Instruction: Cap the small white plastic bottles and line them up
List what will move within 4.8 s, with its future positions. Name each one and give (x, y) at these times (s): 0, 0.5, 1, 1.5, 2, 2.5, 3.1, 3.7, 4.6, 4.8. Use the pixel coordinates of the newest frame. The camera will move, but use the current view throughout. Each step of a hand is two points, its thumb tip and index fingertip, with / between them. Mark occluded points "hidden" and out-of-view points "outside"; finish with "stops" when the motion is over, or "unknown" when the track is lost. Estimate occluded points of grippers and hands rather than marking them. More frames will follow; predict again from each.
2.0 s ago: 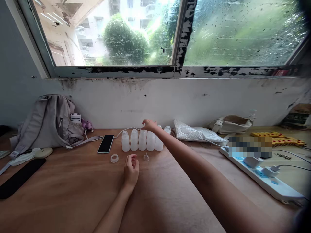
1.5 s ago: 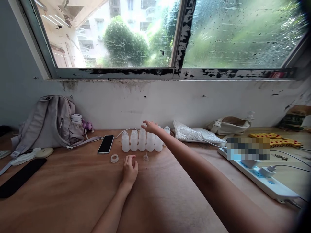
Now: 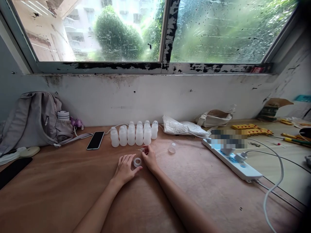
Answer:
white plastic screw ring: (138, 162) (131, 155) (134, 156) (137, 155) (133, 156) stops
clear silicone nipple: (142, 150) (140, 152) (137, 155) (137, 155) (133, 156) stops
left hand: (139, 166)/(136, 155) (131, 157)/(130, 149) (135, 161)/(134, 152) (135, 160)/(133, 151) (132, 158)/(133, 154) (132, 159)/(132, 155) (132, 158)/(131, 155) (132, 156)/(132, 156) (132, 157)/(131, 160) (131, 157)/(131, 157)
right hand: (143, 152)/(142, 148) (143, 152)/(140, 150) (142, 154)/(140, 149) (138, 155)/(136, 152) (135, 159)/(134, 154) (135, 159)/(134, 155) stops

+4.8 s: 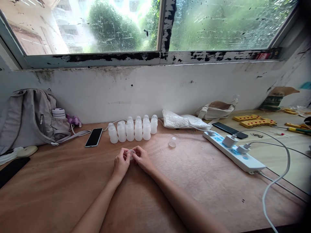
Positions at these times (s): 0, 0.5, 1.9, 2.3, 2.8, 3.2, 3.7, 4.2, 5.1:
white plastic screw ring: (131, 154) (130, 153) (142, 150) (146, 150) (146, 149) (147, 148) (150, 148) (151, 146) (147, 150)
clear silicone nipple: (131, 151) (130, 148) (146, 151) (150, 150) (149, 149) (151, 148) (153, 148) (154, 146) (152, 150)
white plastic bottle body: hidden hidden (122, 123) (122, 123) (123, 123) (121, 111) (139, 146) (138, 149) (136, 155)
left hand: (130, 153)/(130, 153) (128, 152)/(127, 150) (123, 148)/(123, 146) (123, 116)/(123, 116) (126, 124)/(123, 122) (127, 106)/(123, 103) (140, 141)/(140, 136) (141, 154)/(135, 146) (137, 158)/(134, 150)
right hand: (133, 153)/(132, 153) (134, 149)/(132, 146) (149, 148)/(149, 148) (152, 146)/(152, 148) (152, 145)/(152, 147) (153, 144)/(153, 146) (157, 145)/(156, 146) (158, 145)/(158, 146) (154, 147)/(155, 149)

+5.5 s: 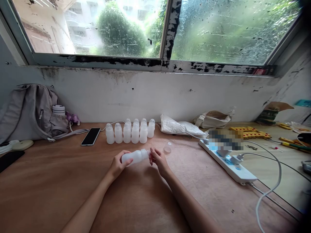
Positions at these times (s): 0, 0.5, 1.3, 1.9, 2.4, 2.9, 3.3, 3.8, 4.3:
white plastic screw ring: (144, 154) (146, 154) (151, 160) (152, 156) (142, 151) (145, 154) (146, 153) (147, 155) (152, 166)
clear silicone nipple: (148, 153) hidden hidden (156, 153) (145, 148) (149, 151) hidden hidden hidden
white plastic bottle body: (132, 157) (136, 159) (141, 170) (144, 165) (135, 157) (137, 160) (137, 159) (137, 161) (140, 168)
clear dome cap: (168, 148) (168, 148) (168, 148) (168, 148) (168, 146) (153, 148) (150, 150) (152, 152) (159, 165)
left hand: (132, 158)/(131, 155) (138, 164)/(135, 156) (144, 170)/(149, 168) (144, 170)/(145, 155) (135, 163)/(133, 153) (137, 167)/(136, 155) (138, 166)/(135, 156) (138, 168)/(137, 156) (139, 174)/(142, 162)
right hand: (151, 149)/(151, 154) (148, 150)/(144, 148) (148, 152)/(145, 148) (147, 151)/(146, 145) (167, 146)/(170, 141) (157, 148)/(154, 143) (154, 151)/(151, 144) (159, 145)/(153, 148) (154, 147)/(150, 160)

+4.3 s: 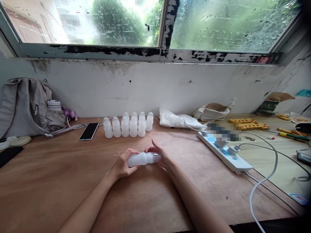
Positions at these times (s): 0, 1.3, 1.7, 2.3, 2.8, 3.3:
white plastic screw ring: (150, 158) (136, 138) (129, 139) (120, 119) (114, 101) hidden
white plastic bottle body: (138, 160) (131, 146) (130, 147) (124, 129) (115, 109) (118, 119)
clear dome cap: (156, 157) (138, 134) (129, 135) (118, 113) (115, 97) hidden
left hand: (137, 166)/(140, 154) (132, 152)/(128, 146) (134, 153)/(127, 146) (123, 116)/(118, 113) (118, 100)/(114, 96) (121, 116)/(118, 115)
right hand: (152, 140)/(148, 152) (154, 139)/(150, 145) (151, 140)/(148, 147) (150, 141)/(147, 147) stops

